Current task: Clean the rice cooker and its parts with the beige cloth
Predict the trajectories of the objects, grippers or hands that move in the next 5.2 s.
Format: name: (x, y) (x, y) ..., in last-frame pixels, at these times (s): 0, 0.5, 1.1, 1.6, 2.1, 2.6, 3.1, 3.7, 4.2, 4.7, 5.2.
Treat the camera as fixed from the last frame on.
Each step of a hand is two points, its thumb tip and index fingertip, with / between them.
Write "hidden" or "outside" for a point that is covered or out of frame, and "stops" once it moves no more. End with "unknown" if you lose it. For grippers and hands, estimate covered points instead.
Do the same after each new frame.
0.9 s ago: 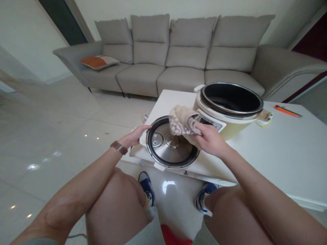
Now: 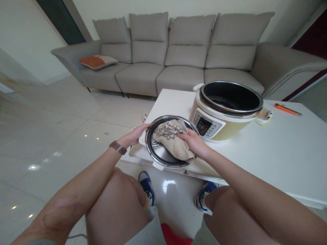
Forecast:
beige patterned cloth: (173, 137) (165, 133) (180, 123) (169, 134) (168, 135) (183, 128) (170, 135) (185, 126) (159, 134) (166, 139) (161, 154)
right hand: (176, 135)/(172, 132) (172, 140)/(167, 136) (186, 127)/(182, 123) (172, 147)/(168, 141) (172, 148)/(166, 143) (188, 126)/(183, 125) (177, 145)/(170, 140) (188, 124)/(184, 121) (161, 138)/(156, 135) (168, 138)/(161, 135) (172, 161)/(166, 163)

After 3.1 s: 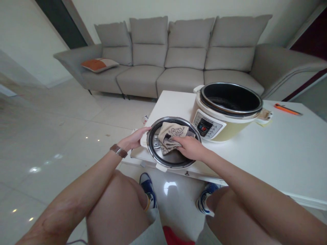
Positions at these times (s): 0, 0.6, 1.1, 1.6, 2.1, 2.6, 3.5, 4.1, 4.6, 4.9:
beige patterned cloth: (171, 136) (187, 127) (161, 135) (167, 140) (163, 155) (183, 133) (178, 132) (169, 153) stops
right hand: (179, 146)/(171, 141) (190, 125)/(185, 122) (163, 140)/(158, 136) (169, 139)/(163, 136) (174, 162)/(168, 164) (190, 138)/(184, 137) (188, 143)/(184, 143) (180, 160)/(172, 160) stops

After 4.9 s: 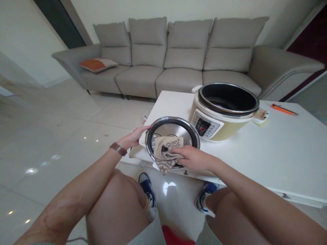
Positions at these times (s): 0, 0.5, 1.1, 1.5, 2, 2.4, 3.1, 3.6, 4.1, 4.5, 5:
beige patterned cloth: (168, 152) (168, 152) (168, 152) (168, 152) (168, 152) (168, 153) (169, 153) (176, 137) (189, 130) (174, 139) (171, 155)
right hand: (178, 160)/(170, 159) (178, 160)/(169, 159) (178, 160)/(170, 159) (178, 160)/(169, 159) (178, 160)/(169, 159) (178, 160)/(169, 159) (178, 160)/(170, 161) (185, 140)/(179, 139) (194, 127)/(190, 123) (183, 145)/(178, 143) (182, 156)/(174, 157)

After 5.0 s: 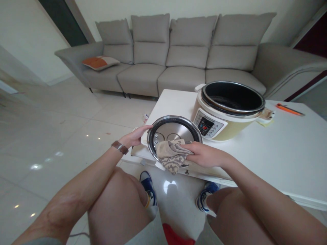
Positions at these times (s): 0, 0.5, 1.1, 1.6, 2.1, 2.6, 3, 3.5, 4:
beige patterned cloth: (173, 154) (197, 117) (163, 131) (177, 113) (178, 149) (196, 112) (171, 135) (209, 141) (258, 164)
left hand: (154, 128)/(157, 131) (155, 128)/(158, 131) (152, 123)/(159, 129) (153, 125)/(156, 130) (154, 128)/(156, 130) (154, 129)/(156, 130) (154, 129)/(157, 131) (155, 130)/(156, 130) (154, 137)/(156, 133)
right hand: (184, 156)/(176, 157) (199, 118)/(196, 111) (172, 137)/(163, 134) (195, 123)/(182, 118) (193, 149)/(183, 148) (201, 122)/(195, 114) (178, 147)/(169, 142) (225, 135)/(220, 130) (269, 159)/(265, 157)

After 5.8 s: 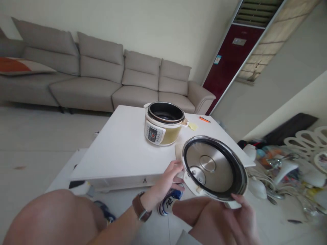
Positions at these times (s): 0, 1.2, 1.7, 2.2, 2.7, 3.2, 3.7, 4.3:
round metal cooker lid: (213, 169) (215, 142) stops
white and gold rice cooker: (164, 124) (164, 124) (164, 124) (164, 124) (164, 124) (162, 121) (165, 122) (156, 133)
left hand: (184, 166)/(183, 164) (142, 140)/(141, 142) (143, 141)/(142, 144) (143, 141)/(140, 145) (139, 136)/(139, 140) (144, 113)/(146, 114) (145, 106)/(145, 107) (124, 120)/(126, 121)

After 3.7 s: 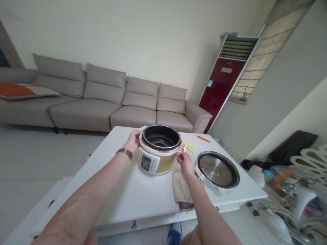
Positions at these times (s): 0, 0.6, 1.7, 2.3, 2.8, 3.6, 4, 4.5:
beige patterned cloth: (181, 190) (181, 190) (185, 184) (183, 193) stops
white and gold rice cooker: (159, 150) (148, 163) (143, 166) stops
left hand: (139, 131)/(140, 132) (114, 148)/(116, 149) (107, 157)/(109, 157) stops
right hand: (181, 150)/(181, 154) (179, 157)/(178, 161) (186, 198)/(182, 185) (197, 182)/(199, 180) (176, 198)/(179, 178) (191, 196)/(189, 198) (183, 202)/(184, 194) (179, 201)/(179, 187)

